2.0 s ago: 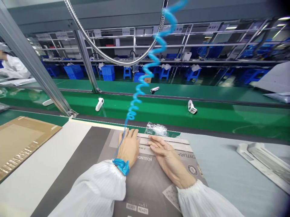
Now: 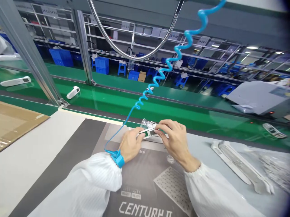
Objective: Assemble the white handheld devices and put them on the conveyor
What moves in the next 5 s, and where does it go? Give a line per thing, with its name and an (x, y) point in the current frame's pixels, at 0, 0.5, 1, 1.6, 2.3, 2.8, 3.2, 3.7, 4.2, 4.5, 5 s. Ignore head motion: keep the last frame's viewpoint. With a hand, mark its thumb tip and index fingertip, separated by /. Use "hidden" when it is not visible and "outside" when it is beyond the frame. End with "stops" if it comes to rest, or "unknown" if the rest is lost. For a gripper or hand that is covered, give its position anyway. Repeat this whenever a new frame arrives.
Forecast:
white handheld device body: (148, 129) (137, 121) (136, 120) (136, 119) (155, 120) (170, 126) (174, 133) (173, 129) (127, 100) (121, 99) (96, 89)
white plastic front cover: (231, 163) (231, 163) (231, 163) (231, 163) (174, 131) (164, 132) (165, 137) (162, 134) (127, 100) (121, 99) (96, 89)
left hand: (145, 134)/(147, 133) (137, 125)/(136, 125) (135, 128)/(137, 128) (127, 124)/(125, 123) (141, 125)/(140, 121) (150, 137)/(152, 130) (152, 144)/(145, 136) (153, 138)/(153, 129) (120, 101)/(118, 103) (115, 104)/(114, 104) (139, 136)/(140, 129)
right hand: (157, 129)/(155, 130) (145, 120)/(145, 122) (143, 120)/(140, 124) (174, 129)/(174, 130) (178, 124)/(176, 126) (166, 123)/(153, 126) (166, 125)/(160, 130) (156, 128)/(148, 130) (154, 127)/(148, 127) (153, 128)/(148, 127) (154, 128)/(146, 125)

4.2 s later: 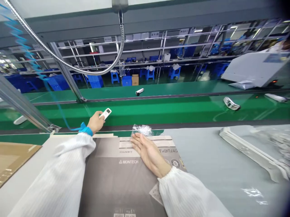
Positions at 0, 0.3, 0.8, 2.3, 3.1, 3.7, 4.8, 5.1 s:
white handheld device body: (105, 114) (102, 113) (46, 116) stops
white plastic front cover: (105, 114) (102, 113) (46, 116) stops
left hand: (105, 115)/(105, 116) (102, 118)/(102, 118) (129, 146)/(130, 138) (129, 146)/(130, 138) (129, 146)/(130, 138) (129, 146)/(130, 138) (128, 146)/(130, 136) (128, 146)/(128, 135)
right hand: (140, 134)/(136, 134) (139, 134)/(135, 134) (140, 134)/(134, 133) (137, 137)/(132, 135) (137, 137)/(132, 135) (137, 137)/(132, 136) (137, 137)/(131, 136) (145, 130)/(143, 128)

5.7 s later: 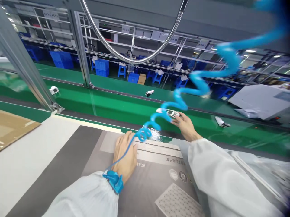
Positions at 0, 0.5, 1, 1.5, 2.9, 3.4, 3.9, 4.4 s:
white handheld device body: (169, 113) (151, 155) (130, 138) (140, 139) (159, 156) (167, 162) (158, 153) (158, 157)
white plastic front cover: (257, 184) (257, 184) (257, 184) (247, 165) (154, 161) (165, 165) (156, 155) (154, 158)
left hand: (135, 144)/(135, 134) (150, 151)/(152, 151) (131, 136)/(133, 137) (134, 136)/(133, 136) (147, 156)/(148, 149) (160, 170)/(156, 156) (153, 157)/(144, 152) (157, 157)/(156, 143)
right hand: (174, 115)/(174, 113) (161, 140)/(156, 134) (156, 136)/(156, 140) (235, 161)/(237, 161) (155, 163)/(157, 146) (176, 139)/(163, 141) (166, 140)/(153, 143) (161, 147)/(151, 145)

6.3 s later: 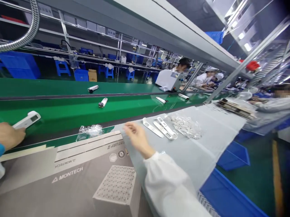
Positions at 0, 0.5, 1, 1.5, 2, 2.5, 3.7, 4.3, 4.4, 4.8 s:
white handheld device body: (103, 102) (103, 102) (103, 102) (103, 102) (103, 102) (41, 112) outside outside outside outside
white plastic front cover: (167, 127) (165, 126) (145, 128) (141, 134) stops
right hand: (125, 127)/(126, 125) (163, 123)/(163, 125) (139, 131)/(135, 132) (138, 133)/(136, 131) (133, 129)/(131, 127) (67, 114)/(62, 109) (73, 139)/(75, 143) (68, 140)/(70, 144) (79, 136)/(80, 139) (124, 122)/(121, 120)

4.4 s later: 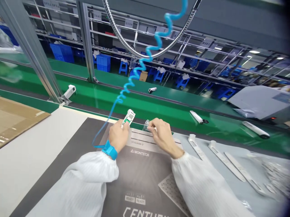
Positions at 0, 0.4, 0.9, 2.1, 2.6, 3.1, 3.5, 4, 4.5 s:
white handheld device body: (128, 119) (128, 118) (132, 120) (136, 121) (135, 121) (134, 118) (143, 126) (147, 140) (143, 137)
white plastic front cover: (198, 149) (198, 149) (175, 145) (145, 137) (149, 127) (145, 130) (145, 154) (154, 148) (151, 147)
left hand: (127, 124)/(129, 126) (131, 120)/(131, 124) (135, 122)/(134, 124) (136, 124)/(134, 120) (136, 124)/(134, 120) (134, 122)/(132, 118) (142, 132)/(140, 126) (142, 146)/(142, 142) (140, 138)/(140, 137)
right hand: (149, 127)/(148, 130) (186, 133)/(181, 129) (174, 129)/(174, 128) (157, 128)/(154, 130) (166, 126)/(164, 125) (154, 134)/(153, 125) (165, 129)/(163, 131) (159, 149)/(157, 131) (153, 149)/(153, 134)

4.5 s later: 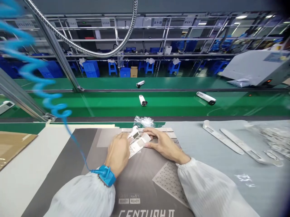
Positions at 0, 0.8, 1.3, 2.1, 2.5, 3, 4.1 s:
white handheld device body: (133, 135) (145, 135) (139, 134) (108, 115) (97, 99) stops
white handheld device body: (143, 100) (143, 100) (143, 100) (143, 100) (143, 100) (136, 112) (133, 139)
white plastic front cover: (139, 144) (149, 138) (140, 138) (108, 115) (97, 99) stops
left hand: (129, 137)/(131, 136) (144, 144)/(146, 135) (142, 140)/(135, 130) (104, 112)/(106, 118) (114, 100)/(110, 98) (125, 96)/(122, 105) (131, 139)/(135, 137)
right hand: (143, 145)/(142, 130) (155, 125)/(145, 127) (150, 125)/(142, 128) (142, 129)/(137, 129) (144, 128)/(138, 129) (143, 129)/(142, 126) (143, 132)/(141, 129)

